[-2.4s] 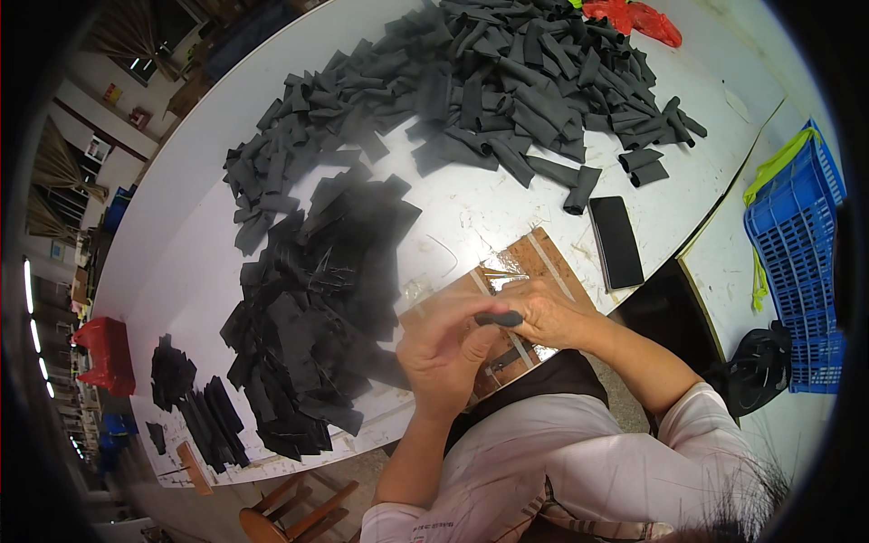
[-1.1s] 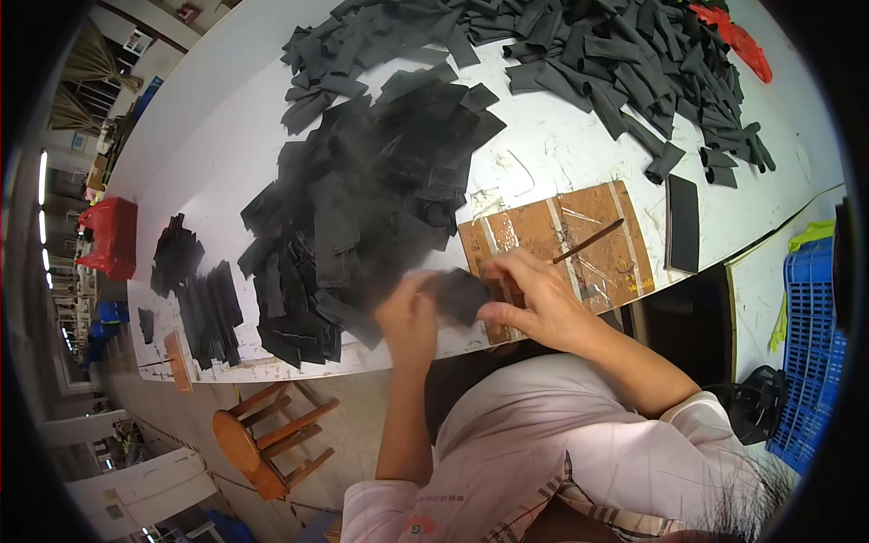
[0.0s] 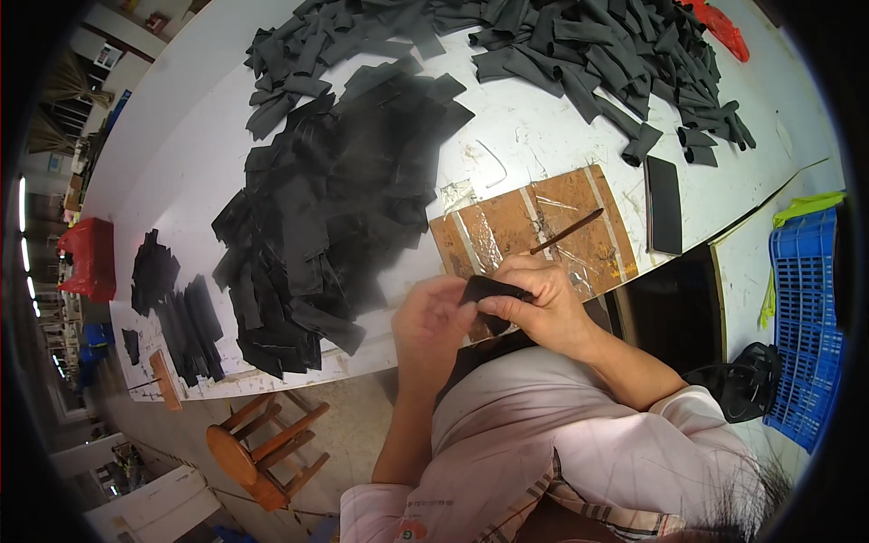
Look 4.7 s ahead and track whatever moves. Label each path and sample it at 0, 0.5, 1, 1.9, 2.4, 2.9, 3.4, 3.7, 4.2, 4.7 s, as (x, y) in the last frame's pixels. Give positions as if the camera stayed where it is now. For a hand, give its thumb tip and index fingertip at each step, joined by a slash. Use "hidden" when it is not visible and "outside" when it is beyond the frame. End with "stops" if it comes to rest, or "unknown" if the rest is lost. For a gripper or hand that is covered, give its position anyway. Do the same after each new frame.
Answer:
dark gray fabric sleeve: (492, 292) (482, 296) (478, 316) (436, 268) (462, 282) (578, 296) (542, 214) (532, 208) (554, 228) (554, 224)
left hand: (472, 306)/(462, 285) (465, 315)/(469, 308) (465, 308)/(466, 304) (462, 316)/(438, 289) (471, 313)/(462, 283) (538, 278)/(551, 265) (500, 209)/(521, 180) (488, 205)/(511, 181) (537, 229)/(535, 198) (540, 225)/(523, 189)
right hand: (488, 309)/(490, 302) (514, 303)/(498, 290) (500, 330)/(490, 302) (487, 304)/(486, 296) (492, 300)/(500, 309) (581, 272)/(586, 277) (556, 192)/(559, 220) (544, 198)/(553, 223) (547, 213)/(559, 231) (549, 208)/(548, 228)

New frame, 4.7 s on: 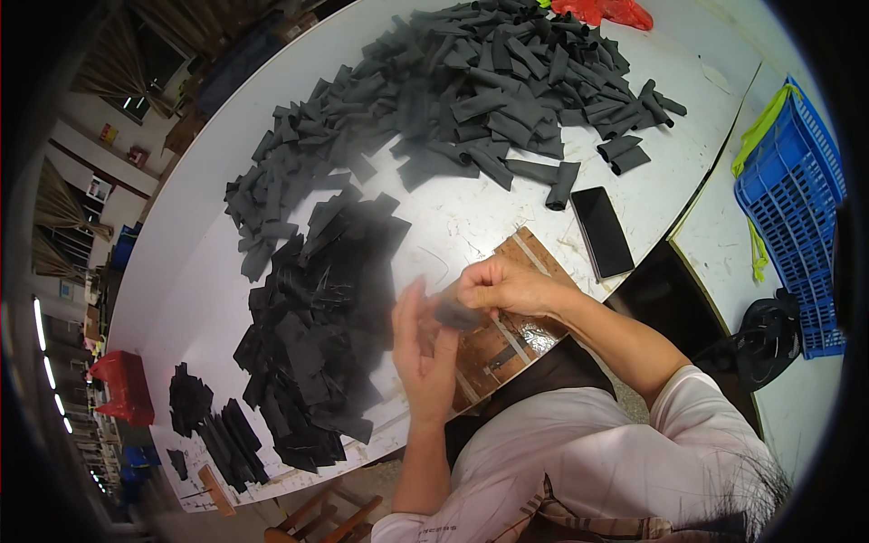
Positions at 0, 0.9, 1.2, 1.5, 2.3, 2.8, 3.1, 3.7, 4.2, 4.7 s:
dark gray fabric sleeve: (458, 312) (470, 309) (465, 316) (445, 330) hidden hidden hidden hidden hidden hidden
bunch of black fabric pieces: hidden hidden hidden hidden (352, 287) (356, 268) (351, 269) (414, 313) (419, 319) (417, 285)
left hand: (450, 316)/(432, 291) (489, 317)/(470, 290) (445, 324)/(444, 303) (416, 332)/(419, 322) (395, 311)/(370, 299) (374, 280)/(361, 269) (367, 282)/(363, 276) (390, 353)/(399, 324) (417, 370)/(414, 329) (406, 301)/(406, 273)
right hand: (462, 296)/(473, 309) (490, 318)/(469, 310) (484, 315)/(485, 307) (478, 332)/(488, 320) (528, 298)/(526, 299) (535, 317)/(536, 319) (538, 319)/(539, 321) (527, 332)/(529, 331) (500, 368)/(503, 365) (507, 367)/(511, 363)

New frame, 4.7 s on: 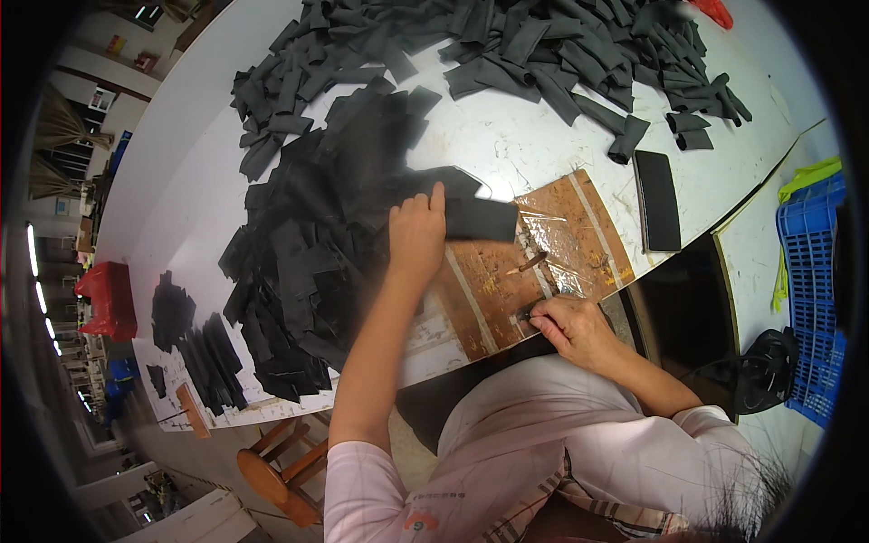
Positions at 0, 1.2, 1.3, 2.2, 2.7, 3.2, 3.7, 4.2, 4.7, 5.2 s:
bunch of black fabric pieces: (448, 206) (436, 287) (437, 287) (447, 256) (425, 272) stops
dark gray fabric sleeve: hidden hidden hidden hidden (477, 339) (487, 382) (498, 380) (475, 330) (473, 323) (480, 308)
left hand: (431, 222)/(437, 190) (420, 276)/(424, 263) (417, 256)/(428, 237) (457, 246)/(453, 249) (461, 361)/(454, 358) (465, 384)/(457, 380) (444, 353)/(463, 346) (462, 349)/(462, 345) (464, 324)/(453, 313) (472, 320)/(461, 302)
right hand: (539, 323)/(543, 319) (551, 317)/(553, 313) (551, 317)/(554, 312) (527, 324)/(528, 318) (502, 347)/(490, 307) (488, 383)/(482, 370) (495, 369)/(498, 365) (494, 333)/(497, 307) (492, 321)/(486, 312) (495, 323)/(501, 330)

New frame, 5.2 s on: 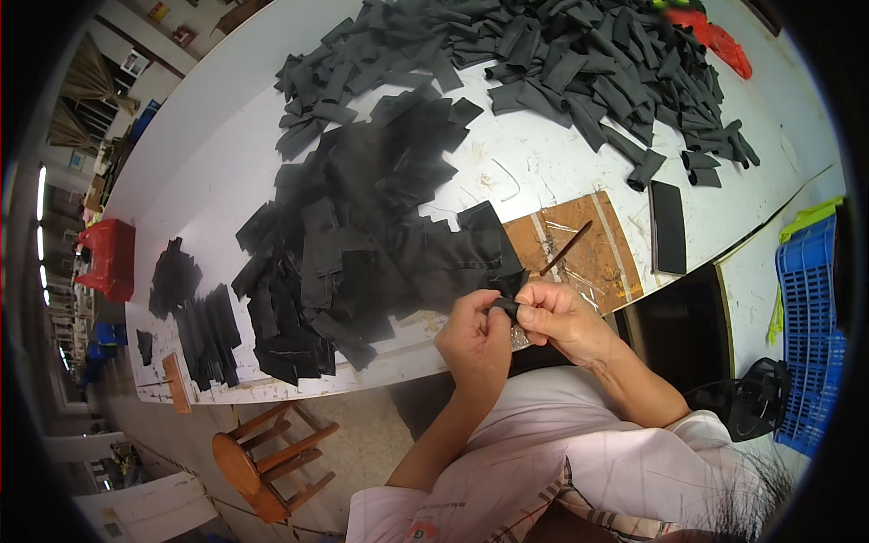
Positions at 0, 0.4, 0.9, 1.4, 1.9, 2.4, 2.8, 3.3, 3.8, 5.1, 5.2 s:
dark gray fabric sleeve: (506, 297) (537, 321) (576, 263) (589, 261) (519, 249) (558, 246) (528, 254) (558, 254) hidden hidden hidden
left hand: (496, 311)/(488, 291) (540, 332)/(536, 296) (550, 230)/(571, 197) (571, 261)/(563, 207) (509, 247)/(530, 215) (543, 246)/(545, 229) (540, 257)/(534, 242) (573, 249)/(568, 227) (486, 229)/(481, 224) (438, 305)/(452, 293) (460, 327)/(467, 310)
right hand: (521, 311)/(524, 319) (557, 308)/(555, 312) (601, 225)/(599, 246) (575, 227)/(581, 246) (549, 236)/(555, 255) (567, 235)/(568, 235) (554, 270)/(565, 258) (563, 267)/(562, 259) (564, 230)/(576, 246) (498, 322)/(499, 316) (499, 328)/(502, 324)

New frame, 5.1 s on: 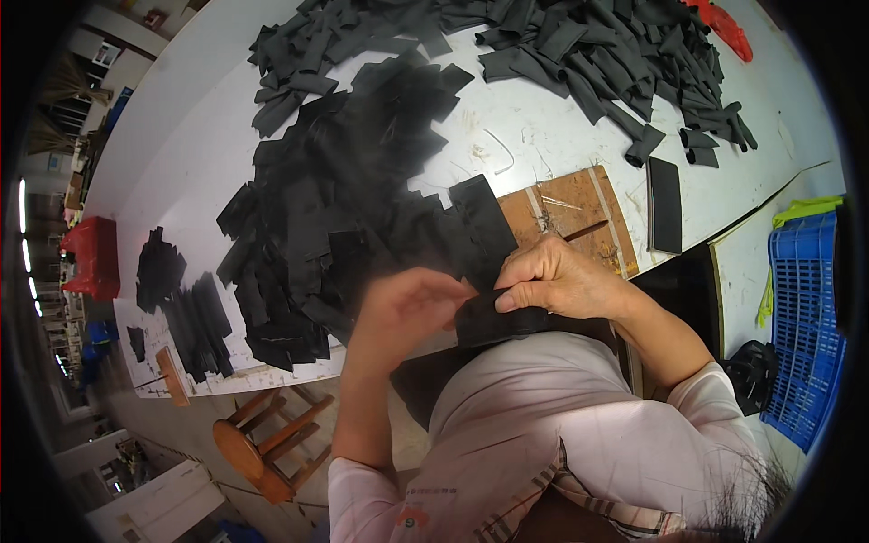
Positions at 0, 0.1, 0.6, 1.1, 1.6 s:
dark gray fabric sleeve: (497, 319) (497, 322) (487, 292) (484, 278) (522, 302)
left hand: (437, 295)/(449, 279) (460, 314)/(465, 296) (474, 292)/(471, 285) (478, 288)/(472, 263) (521, 314)/(515, 276)
right hand: (499, 309)/(499, 301) (499, 314)/(501, 308) (494, 293)/(493, 284) (497, 288)/(504, 298) (544, 283)/(544, 293)

